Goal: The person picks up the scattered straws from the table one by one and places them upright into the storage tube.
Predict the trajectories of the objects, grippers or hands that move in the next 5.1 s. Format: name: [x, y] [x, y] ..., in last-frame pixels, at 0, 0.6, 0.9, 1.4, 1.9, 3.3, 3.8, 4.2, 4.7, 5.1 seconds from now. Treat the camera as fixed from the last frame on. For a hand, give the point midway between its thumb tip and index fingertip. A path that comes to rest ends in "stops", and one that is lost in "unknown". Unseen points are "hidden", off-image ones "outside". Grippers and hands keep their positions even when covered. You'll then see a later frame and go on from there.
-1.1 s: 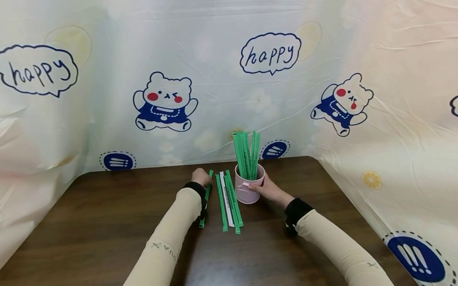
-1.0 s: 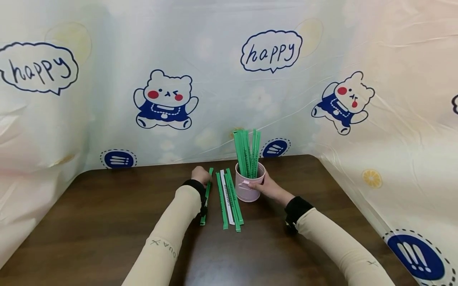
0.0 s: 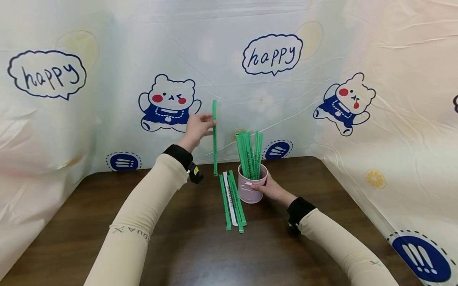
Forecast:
green wrapped straw: [215, 138] [253, 138] [258, 154] [259, 164] hidden hidden hidden hidden hidden hidden
green wrapped straw: [225, 202] [225, 202] [225, 202] [225, 202] [225, 202] [225, 202] [217, 201] [217, 201] [216, 164] [225, 117]
left hand: [208, 118] [247, 123] [252, 139] [251, 152] [243, 129] [214, 185] [214, 184] [210, 181] [204, 145] [214, 100]

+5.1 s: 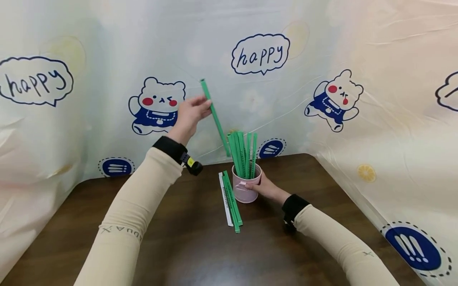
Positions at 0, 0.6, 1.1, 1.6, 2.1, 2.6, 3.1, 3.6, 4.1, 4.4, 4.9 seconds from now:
green wrapped straw: [215, 118] [248, 142] [251, 162] [249, 162] hidden hidden hidden hidden hidden hidden hidden
white wrapped straw: [225, 199] [225, 199] [225, 199] [225, 199] [225, 199] [225, 199] [225, 199] [220, 198] [219, 197] [215, 189] [211, 135]
left hand: [204, 101] [242, 126] [245, 148] [242, 151] [224, 133] [212, 172] [214, 186] [214, 185] [214, 183] [211, 173] [201, 123]

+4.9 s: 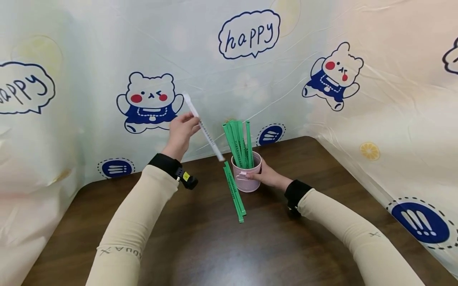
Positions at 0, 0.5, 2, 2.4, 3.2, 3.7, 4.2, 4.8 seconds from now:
white wrapped straw: [204, 128] [242, 142] [246, 153] stops
green wrapped straw: [233, 194] [233, 194] [233, 194] [232, 193] [214, 194] [211, 172] [210, 116] [235, 142]
left hand: [193, 116] [236, 136] [217, 169] [220, 176] [208, 176] [202, 153] [196, 103] [224, 130]

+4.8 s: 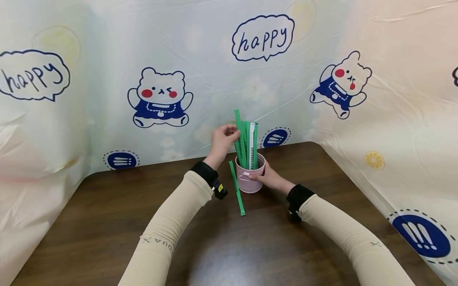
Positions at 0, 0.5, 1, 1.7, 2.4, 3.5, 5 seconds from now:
green wrapped straw: [241, 143] [243, 154] hidden hidden hidden hidden hidden
green wrapped straw: [237, 188] [237, 188] [237, 188] [236, 188] [231, 189] [213, 146] [248, 153]
left hand: [232, 130] [236, 144] [221, 139] [226, 174] [224, 174] [203, 129] [242, 143]

